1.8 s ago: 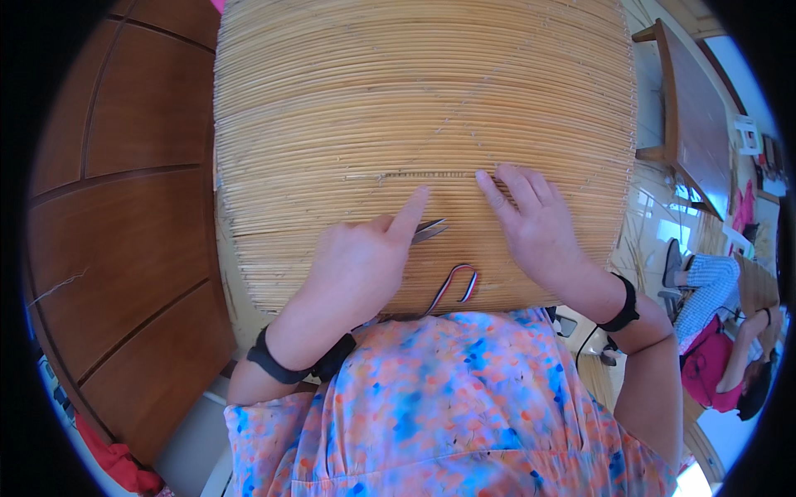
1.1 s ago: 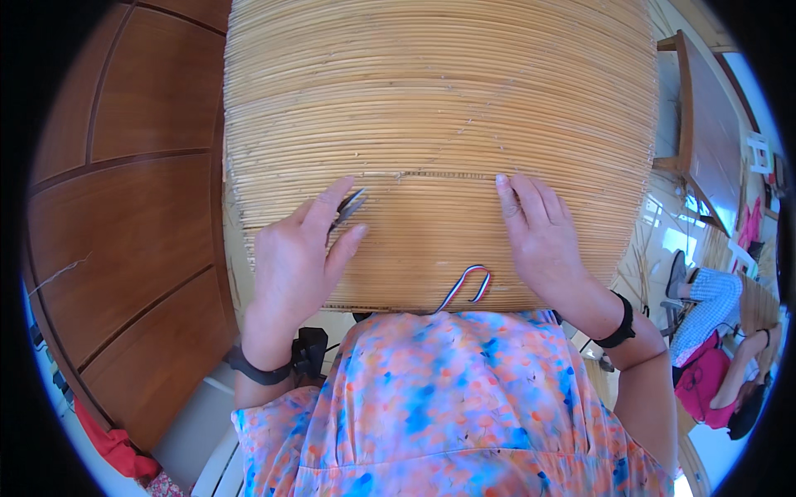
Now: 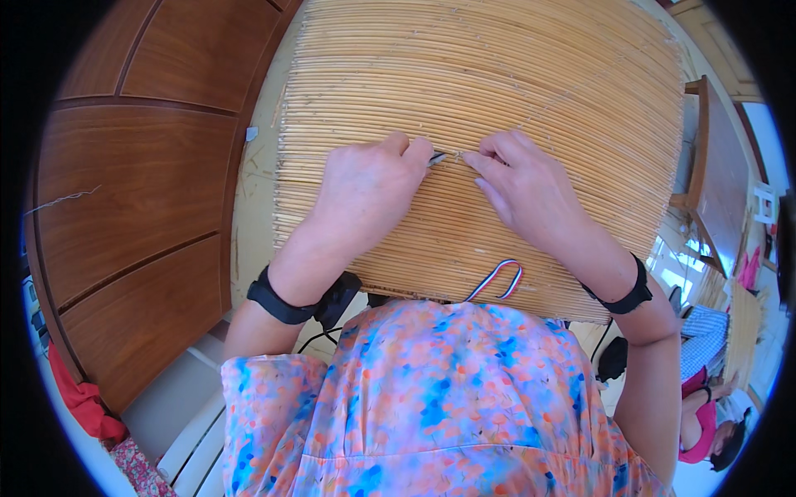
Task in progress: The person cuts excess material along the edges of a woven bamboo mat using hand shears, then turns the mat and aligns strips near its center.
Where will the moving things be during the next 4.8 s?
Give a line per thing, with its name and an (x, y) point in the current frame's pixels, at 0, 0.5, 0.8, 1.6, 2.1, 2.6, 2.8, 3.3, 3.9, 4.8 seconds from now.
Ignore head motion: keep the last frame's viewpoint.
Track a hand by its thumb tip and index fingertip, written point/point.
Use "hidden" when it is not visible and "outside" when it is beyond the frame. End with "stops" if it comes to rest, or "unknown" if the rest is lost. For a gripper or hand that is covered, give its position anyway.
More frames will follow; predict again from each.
small metal hand shears: (434, 159) (427, 163) (427, 168) (440, 152) (443, 156) (409, 143) (314, 139) (247, 160) (440, 156) (439, 146)
left hand: (415, 171)/(407, 161) (427, 174)/(408, 169) (425, 178)/(407, 170) (418, 158)/(420, 144) (421, 159)/(424, 151) (400, 150)/(401, 141) (325, 135)/(324, 127) (253, 160)/(259, 138) (430, 164)/(445, 148) (441, 156)/(453, 142)
right hand: (487, 181)/(475, 161) (486, 188)/(469, 160) (487, 184)/(473, 159) (488, 190)/(473, 160) (493, 187)/(478, 160) (490, 190)/(475, 160) (495, 190)/(478, 158) (495, 191)/(479, 159) (517, 206)/(508, 170) (503, 197)/(494, 165)

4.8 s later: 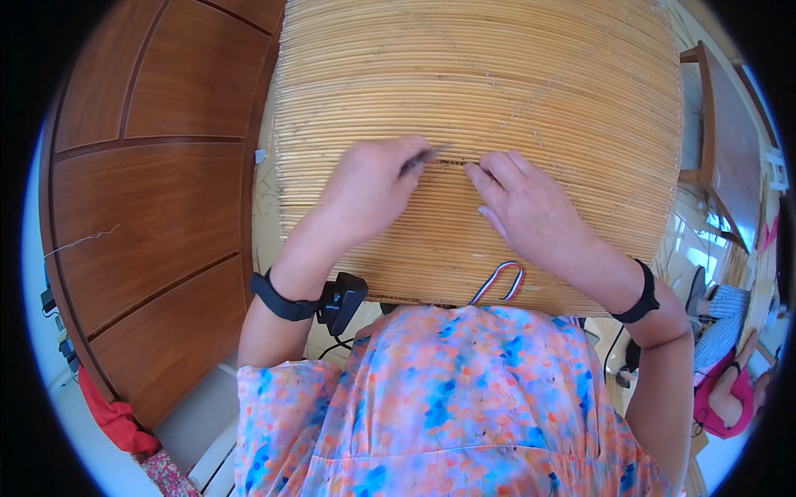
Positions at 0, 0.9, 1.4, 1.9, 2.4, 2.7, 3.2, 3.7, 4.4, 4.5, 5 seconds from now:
left hand: (422, 169)/(434, 153) (413, 180)/(407, 167) (413, 179)/(409, 167) (410, 170)/(416, 165) (394, 172)/(409, 162) (410, 176)/(419, 167) (408, 185)/(420, 174) (408, 177)/(422, 165) (393, 173)/(395, 167) (394, 172)/(397, 166) (404, 178)/(408, 165)

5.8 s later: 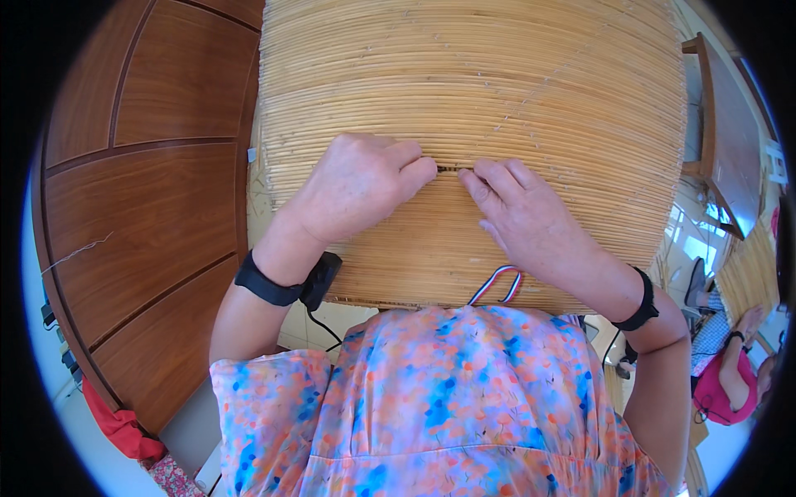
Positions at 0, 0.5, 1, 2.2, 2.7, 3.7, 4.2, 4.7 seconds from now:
woven bamboo mat: (471, 138) (471, 138) (471, 138) (471, 138) (492, 134) (473, 108) (486, 108) (499, 124)
small metal hand shears: (442, 169) hidden hidden (346, 192) (245, 204) (271, 206) (259, 202) (247, 213)
left hand: (407, 173)/(417, 166) (399, 170)/(409, 162) (407, 170)/(413, 164) (345, 180)/(346, 155) (252, 196)/(258, 185) (277, 201)/(288, 198) (267, 195)/(276, 188) (255, 209)/(265, 207)
right hand: (491, 221)/(471, 177) (491, 221)/(472, 173) (495, 209)/(475, 170) (591, 273)/(598, 243) (648, 205)/(662, 193) (647, 191)/(640, 183) (643, 176)/(637, 166) (661, 215)/(641, 206)

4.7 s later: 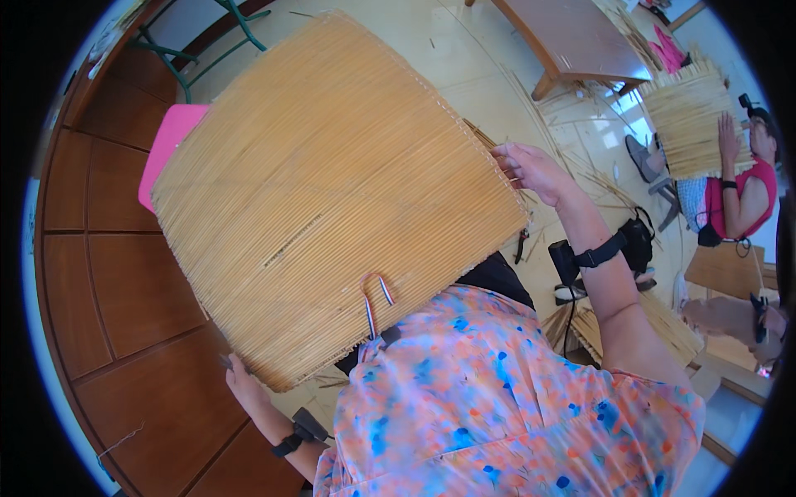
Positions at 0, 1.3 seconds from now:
woven bamboo mat: (333, 199) (311, 192)
small metal hand shears: (228, 362) (242, 352)
left hand: (230, 355)/(239, 352) (241, 343)/(250, 338)
right hand: (504, 146)/(490, 155) (513, 160)/(494, 175)

